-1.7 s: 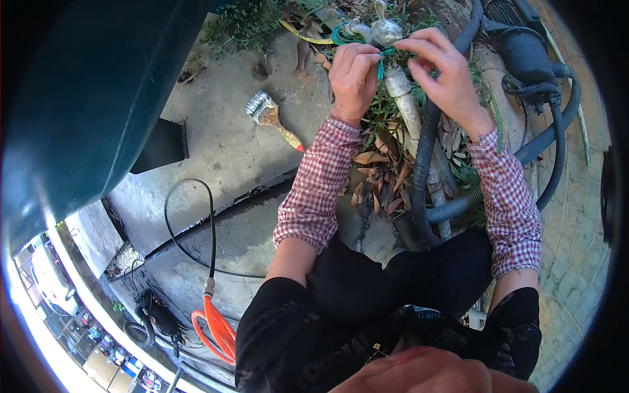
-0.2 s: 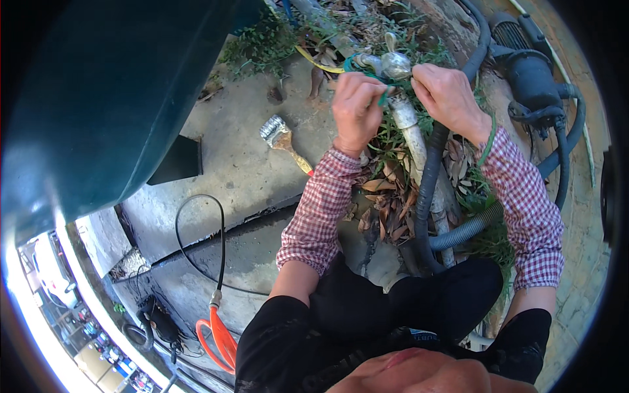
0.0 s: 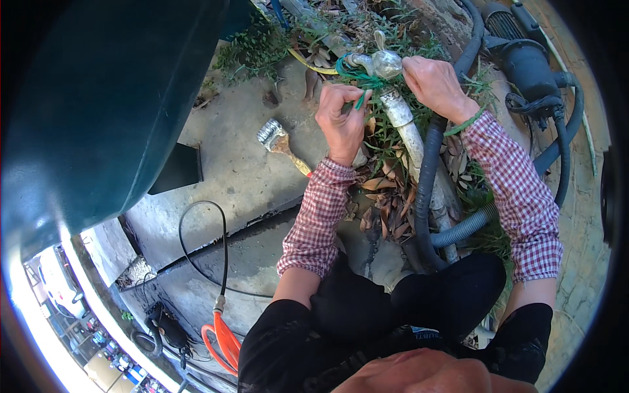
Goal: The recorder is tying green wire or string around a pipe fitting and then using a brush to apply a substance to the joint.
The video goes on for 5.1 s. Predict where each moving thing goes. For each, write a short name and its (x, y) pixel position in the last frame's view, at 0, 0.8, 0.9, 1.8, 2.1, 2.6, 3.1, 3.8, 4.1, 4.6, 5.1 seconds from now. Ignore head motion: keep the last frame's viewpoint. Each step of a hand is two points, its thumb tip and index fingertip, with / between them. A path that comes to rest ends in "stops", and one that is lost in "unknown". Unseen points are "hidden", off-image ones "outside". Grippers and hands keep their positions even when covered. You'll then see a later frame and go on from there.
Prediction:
green string: (368, 81) (377, 81) (377, 80) (385, 84) (388, 78) (379, 70) (367, 81) (372, 85) (377, 81) (378, 78) (368, 81)
left hand: (370, 94)/(361, 95) (350, 65)/(354, 74) (352, 63)/(356, 73) (388, 89)/(383, 78) (385, 82)/(381, 78) (386, 87)/(379, 83) (383, 86)/(376, 85) (383, 85)/(374, 83) (377, 86)/(374, 86) (375, 86)/(375, 91) (373, 84)/(361, 77)
right hand: (410, 70)/(416, 71) (404, 45)/(409, 57) (401, 44)/(406, 54) (404, 77)/(402, 86) (399, 79)/(393, 82) (380, 78)/(373, 62) (391, 80)/(380, 71) (396, 84)/(392, 77) (377, 65)/(373, 62) (380, 69)/(373, 65) (379, 77)/(374, 71)

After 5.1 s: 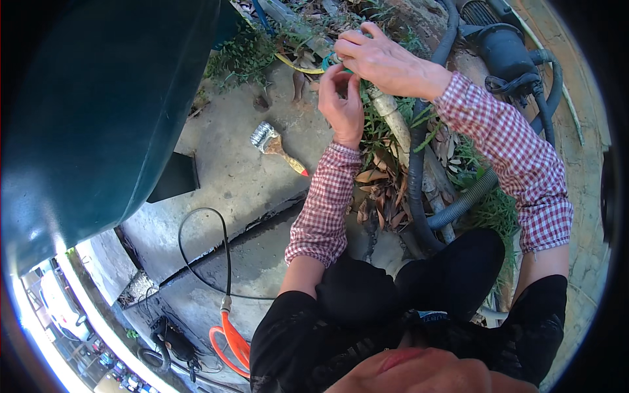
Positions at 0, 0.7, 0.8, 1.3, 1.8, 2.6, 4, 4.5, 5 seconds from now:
wooden paintbrush with red tip: (274, 146) (274, 146) (274, 146) (274, 146) (274, 146) (272, 147) (324, 145) (314, 215) (329, 281)
metal tap handle: (360, 36) (360, 36) (360, 36) (361, 36) (363, 36) (358, 39) (358, 54) (364, 59) (355, 68)
left hand: (357, 78)/(345, 72) (363, 96)/(355, 103) (364, 98)/(355, 105) (346, 141)/(342, 139) (299, 142)/(284, 150) (296, 151)/(278, 156) (366, 175)/(373, 185) (365, 224)/(368, 227) (369, 275)/(357, 272)
right hand: (362, 71)/(356, 65) (383, 66)/(385, 61) (382, 65)/(384, 60) (351, 38)/(371, 40) (356, 33)/(366, 48) (354, 57)/(371, 53) (359, 73)/(362, 58) (363, 75)/(368, 58) (402, 129)/(414, 96)

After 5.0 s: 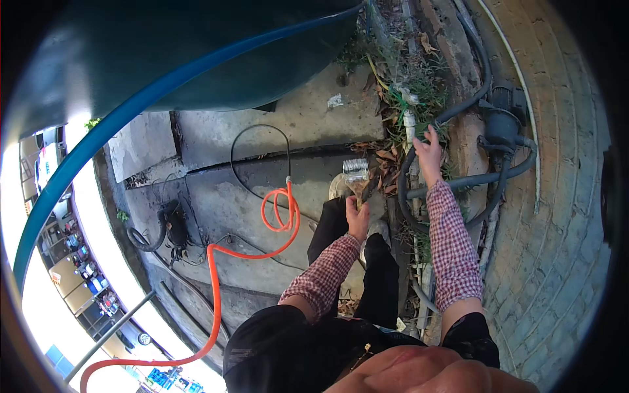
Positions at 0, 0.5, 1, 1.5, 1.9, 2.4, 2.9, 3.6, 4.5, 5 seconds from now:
wooden paintbrush with red tip: (358, 185) (376, 224) (359, 261) (329, 203) (332, 205) (325, 227) (421, 257) (455, 214) (430, 211) (451, 189)
metal tap handle: (413, 99) (413, 99) (420, 95) (427, 91) (432, 88) (425, 92) stops
left hand: (370, 200)/(364, 197) (384, 230)/(380, 227) (351, 274)/(351, 270) (328, 223)/(327, 213) (332, 222)/(333, 217) (325, 236)/(327, 240) (401, 266)/(404, 260) (376, 129)/(381, 130) (338, 180)/(339, 177) (387, 92)/(396, 95)
right hand: (418, 138)/(433, 126) (414, 212)/(419, 197) (426, 108)/(440, 92) (429, 85)/(436, 81) (433, 84)/(448, 90) (360, 211)/(360, 209) (411, 255)/(401, 252) (443, 215)/(435, 218) (421, 214)/(414, 216) (443, 193)/(437, 194)

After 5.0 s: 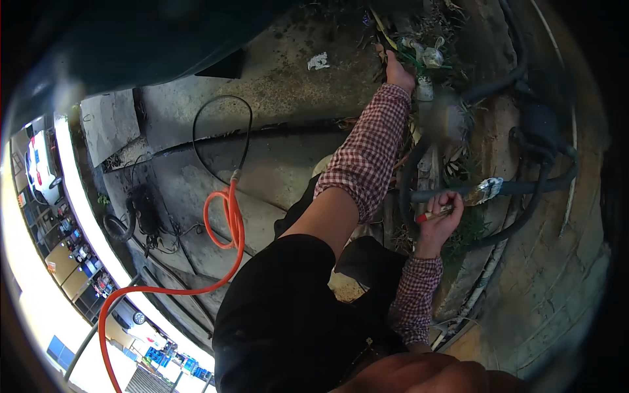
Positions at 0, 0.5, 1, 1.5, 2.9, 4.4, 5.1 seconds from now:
wooden paintbrush with red tip: (473, 198) (499, 207) (496, 189) (487, 148) (496, 126) (462, 28) (456, 40)
yellow hose with green connector: (383, 33) (383, 33) (376, 25) (380, 20) (374, 21) stops
left hand: (381, 51)/(393, 56) (405, 31)/(415, 32) (400, 24)/(407, 29) (404, 23)/(409, 25) (396, 23)/(404, 28) (402, 27)/(408, 25) (400, 25)/(406, 22)
right hand: (457, 197)/(448, 198) (488, 201)/(480, 201) (482, 186)/(476, 185) (484, 142)/(473, 135) (482, 119)/(479, 120) (446, 35)/(450, 33) (439, 45)/(441, 45)

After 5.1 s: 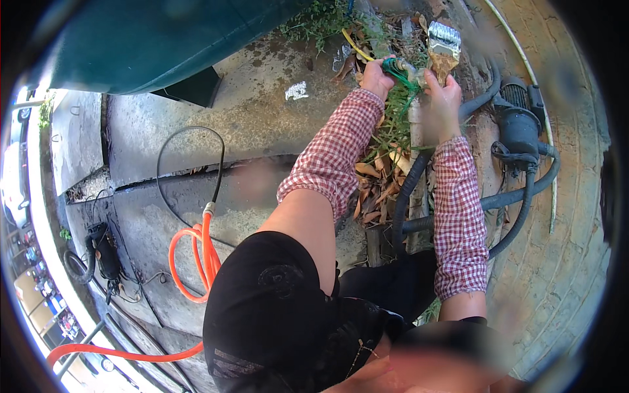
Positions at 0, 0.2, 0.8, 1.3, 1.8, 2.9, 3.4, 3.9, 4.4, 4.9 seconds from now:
wooden paintbrush with red tip: (442, 63) (441, 63) (444, 64) (407, 35) (390, 45) (418, 37) (442, 96) (392, 102) (352, 109) (322, 115)
yellow hose with green connector: (359, 51) (358, 50) (360, 50) (365, 52) (364, 51) (374, 53) (363, 50) (354, 48) (352, 50) (365, 52)
left hand: (382, 56)/(388, 53) (378, 57)/(382, 53) (366, 52)/(385, 56) (379, 53)/(392, 58) (380, 52)/(391, 54) (388, 49)/(397, 56) (391, 56)/(401, 64) (385, 53)/(390, 63) (380, 54)/(383, 65) (389, 54)/(396, 63)
right hand: (427, 69)/(428, 70) (423, 70)/(426, 73) (424, 71)/(429, 75) (413, 49)/(422, 44) (403, 57)/(409, 44) (421, 48)/(430, 42) (427, 114)/(422, 114) (324, 143)/(330, 141) (374, 106)/(374, 97) (404, 74)/(405, 72)

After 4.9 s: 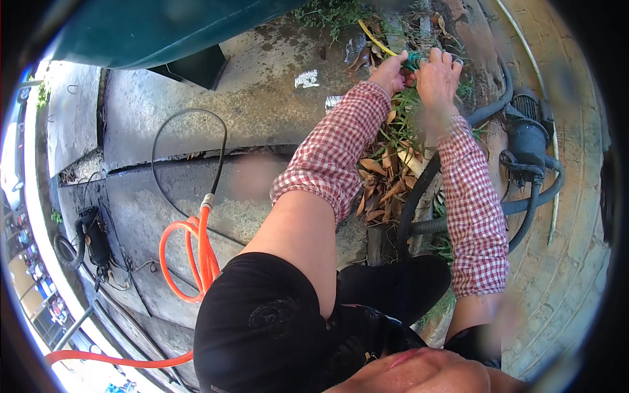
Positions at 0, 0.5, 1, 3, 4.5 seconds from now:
right hand: (422, 72)/(423, 69) (424, 66)/(423, 63) (462, 39)/(462, 37) (422, 63)/(432, 61) (417, 51)/(415, 48)

